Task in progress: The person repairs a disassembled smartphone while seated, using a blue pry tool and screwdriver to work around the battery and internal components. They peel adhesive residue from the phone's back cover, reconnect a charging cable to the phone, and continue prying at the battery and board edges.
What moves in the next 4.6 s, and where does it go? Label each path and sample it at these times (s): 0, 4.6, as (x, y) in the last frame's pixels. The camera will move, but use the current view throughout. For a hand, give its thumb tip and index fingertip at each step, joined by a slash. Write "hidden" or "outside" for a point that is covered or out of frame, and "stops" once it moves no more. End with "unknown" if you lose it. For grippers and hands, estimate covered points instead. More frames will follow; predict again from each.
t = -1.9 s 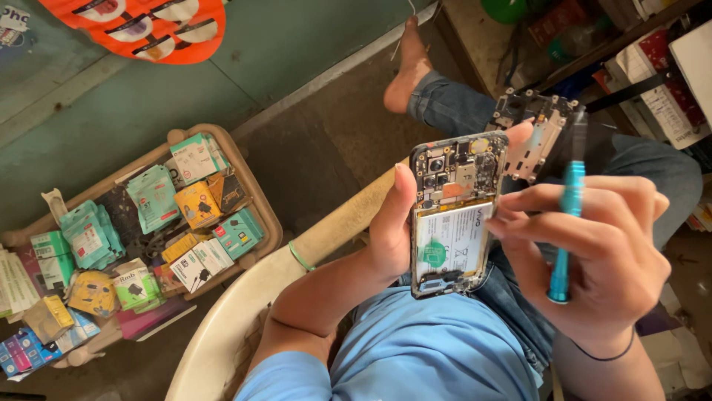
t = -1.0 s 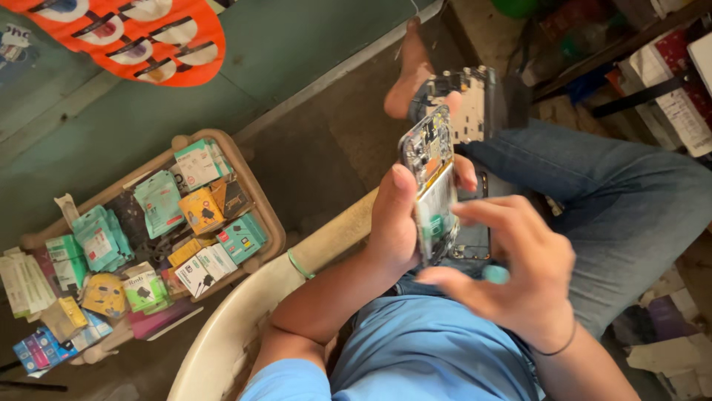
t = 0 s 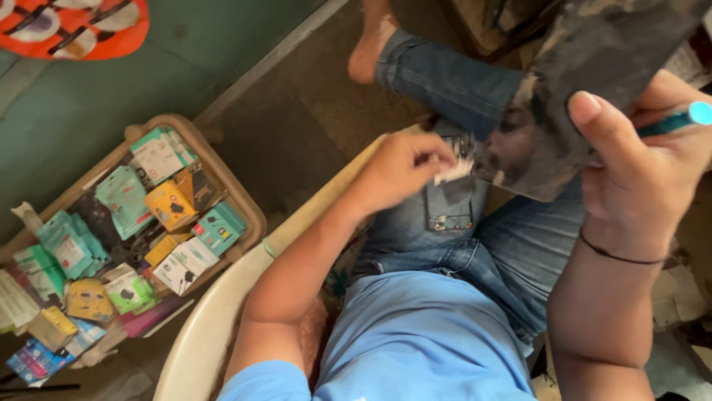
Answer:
opened smartphone: (584, 84) outside
blue screwdriver: (667, 124) outside
metal motherboard cover plate: (454, 163) (482, 178)
right hand: (578, 102)/(582, 91) outside

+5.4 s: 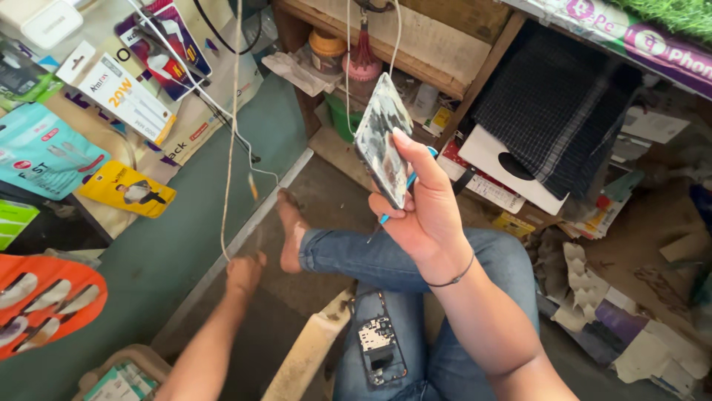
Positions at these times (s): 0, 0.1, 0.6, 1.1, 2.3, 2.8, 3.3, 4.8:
opened smartphone: (384, 139) (381, 138) (364, 142) (337, 149) (333, 184) (335, 184) (336, 184) (327, 188)
blue screwdriver: (398, 198) (398, 197) (388, 192) (364, 199) (357, 229) (359, 232) (359, 232) (376, 206)
white charging cable with orange protector: (230, 189) (242, 199) (248, 225) (229, 256) (289, 254) (287, 264) (300, 264) (286, 308)
left hand: (257, 256)/(258, 244) (264, 271)/(260, 270) (276, 331)/(273, 337) (262, 351)/(260, 355) (293, 259)/(274, 243) (297, 263)/(276, 253) (306, 268)/(297, 265) (315, 293)/(234, 275)
right hand: (404, 140)/(390, 141) (402, 139)/(389, 140) (384, 140)/(371, 148) (355, 147)/(350, 161) (348, 180)/(340, 190) (350, 182)/(340, 189) (352, 182)/(340, 190) (326, 210)/(327, 193)

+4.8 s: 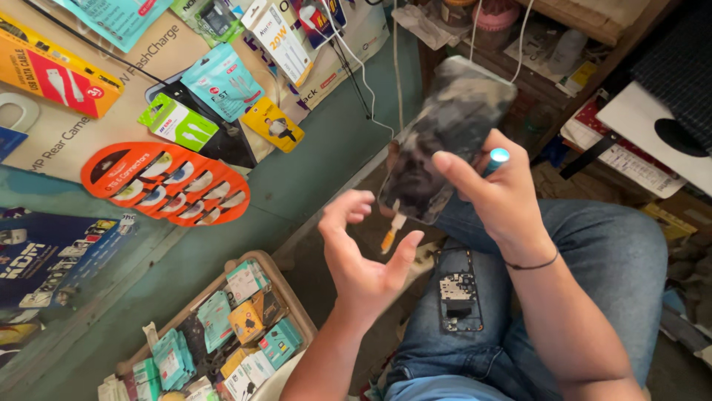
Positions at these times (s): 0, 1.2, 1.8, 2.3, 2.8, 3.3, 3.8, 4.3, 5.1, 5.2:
opened smartphone: (447, 139) (384, 198) (377, 221) (380, 223) (382, 224) (382, 226) (385, 228) stops
blue screwdriver: (493, 163) (429, 199) (443, 235) (448, 239) (451, 239) (452, 242) (455, 247) stops
white charging cable with orange protector: (389, 238) (398, 104) (398, 130) (388, 138) (388, 138) (386, 140) (390, 146) stops
left hand: (418, 229)/(357, 193) (416, 231)/(352, 188) (411, 255)/(345, 211) (409, 257)/(343, 215) (411, 258)/(343, 216) (411, 260)/(343, 221) (412, 263)/(344, 224) (412, 262)/(342, 226) (412, 261)/(349, 226) (411, 261)/(352, 225)
right hand: (442, 159)/(446, 144) (391, 217)/(382, 194) (401, 241)/(398, 231) (401, 245)/(398, 235) (402, 245)/(401, 238) (401, 249)/(402, 243) (403, 252)/(407, 252) stops

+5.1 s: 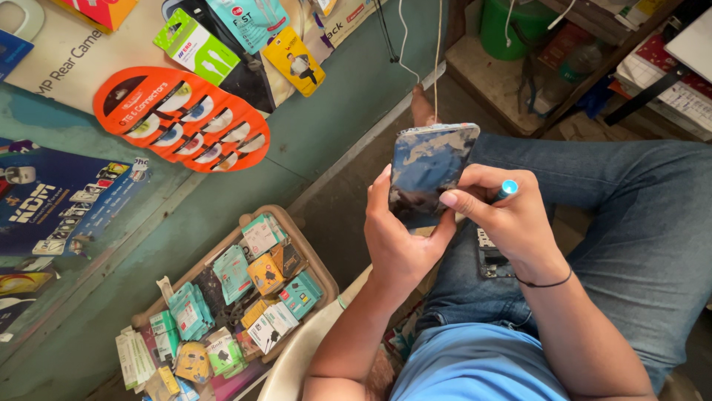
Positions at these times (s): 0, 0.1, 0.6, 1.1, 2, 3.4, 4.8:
opened smartphone: (431, 173) (432, 174) (432, 178) (436, 179) (447, 235) (447, 240) (449, 242)
blue screwdriver: (505, 192) (505, 192) (504, 194) (503, 197) (520, 249) (518, 253) (519, 255)
white charging cable with orange protector: (436, 80) (434, 80) (438, 88) (436, 92) (444, 134) (436, 144) (430, 141)
left hand: (454, 205)/(391, 165) (453, 206)/(393, 165) (452, 207)/(392, 169) (453, 207)/(393, 171) (428, 226)/(410, 220) (425, 253)/(423, 254) (428, 255)/(425, 262)
right hand: (445, 197)/(450, 197) (445, 197)/(449, 197) (445, 200)/(444, 191) (439, 204)/(445, 189) (466, 205)/(469, 203) (465, 209)/(465, 208) (465, 212)/(466, 211)

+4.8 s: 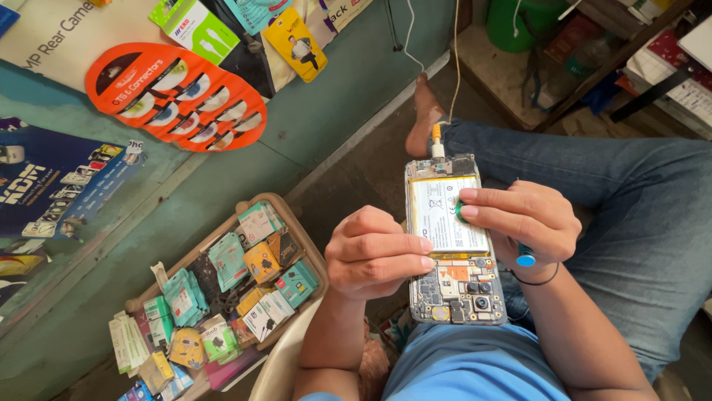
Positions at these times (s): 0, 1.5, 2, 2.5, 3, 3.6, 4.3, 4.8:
opened smartphone: (453, 238) (445, 241) (447, 233) (439, 244) (438, 252) (436, 256) (436, 257) (430, 258)
blue screwdriver: (524, 253) (517, 256) (514, 263) (504, 268) (507, 259) (527, 201) stops
white charging cable with orange protector: (436, 133) (433, 133) (455, 107) (457, 116) (455, 123) (451, 127) (445, 126) (438, 129)
small black speaker module: (461, 166) (456, 169) (474, 163) (469, 186) (463, 212) (460, 210) (457, 210) (451, 211)
left hand: (430, 251)/(428, 259) (460, 280)/(455, 269) (441, 241)/(421, 225) (424, 218)/(408, 199) (418, 209)/(409, 208) (415, 198)/(405, 193) (412, 207)/(381, 200) (398, 191)/(384, 193)
right hand: (470, 207)/(471, 206) (461, 218)/(462, 212) (461, 220)/(470, 218) (453, 234)/(463, 244) (450, 240)/(466, 251) (452, 240)/(463, 251) (449, 241)/(464, 251) (447, 242)/(458, 252)

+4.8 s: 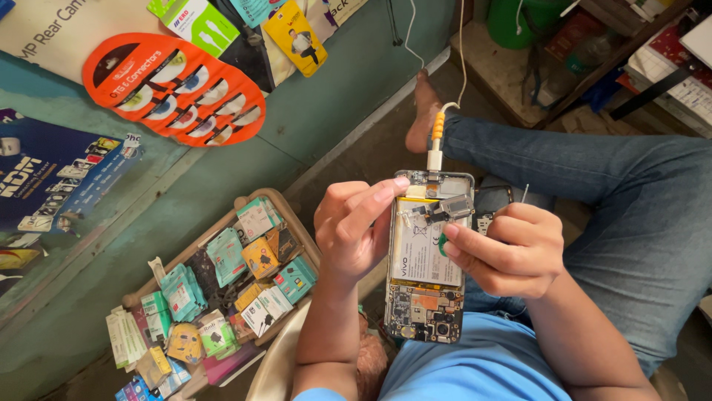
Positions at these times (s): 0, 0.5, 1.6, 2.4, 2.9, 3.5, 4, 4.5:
opened smartphone: (429, 255) (428, 254) (402, 264) (401, 266) (397, 265) (399, 270) (409, 272) (474, 219)
blue screwdriver: (524, 197) (496, 277) hidden hidden hidden hidden (474, 298) (483, 255)
white charging cable with orange protector: (438, 126) (437, 129) (403, 151) (400, 151) (398, 150) (399, 155) (411, 154) (421, 157)
small black speaker module: (451, 208) (449, 203) (415, 200) (414, 201) (412, 202) (415, 207) (428, 202) hidden
left hand: (397, 187)/(384, 189) (398, 196)/(390, 184) (398, 201)/(394, 187) (398, 200)/(395, 190) (392, 200)/(389, 192) (399, 203)/(393, 189) (383, 245)/(408, 193) (428, 217)/(418, 189)
right hand: (446, 239)/(458, 249) (446, 238)/(450, 243) (424, 248)/(420, 251) (421, 247)/(420, 252) (421, 249)/(416, 253) (420, 253)/(417, 259) (431, 252)/(431, 254) (459, 218)/(468, 199)

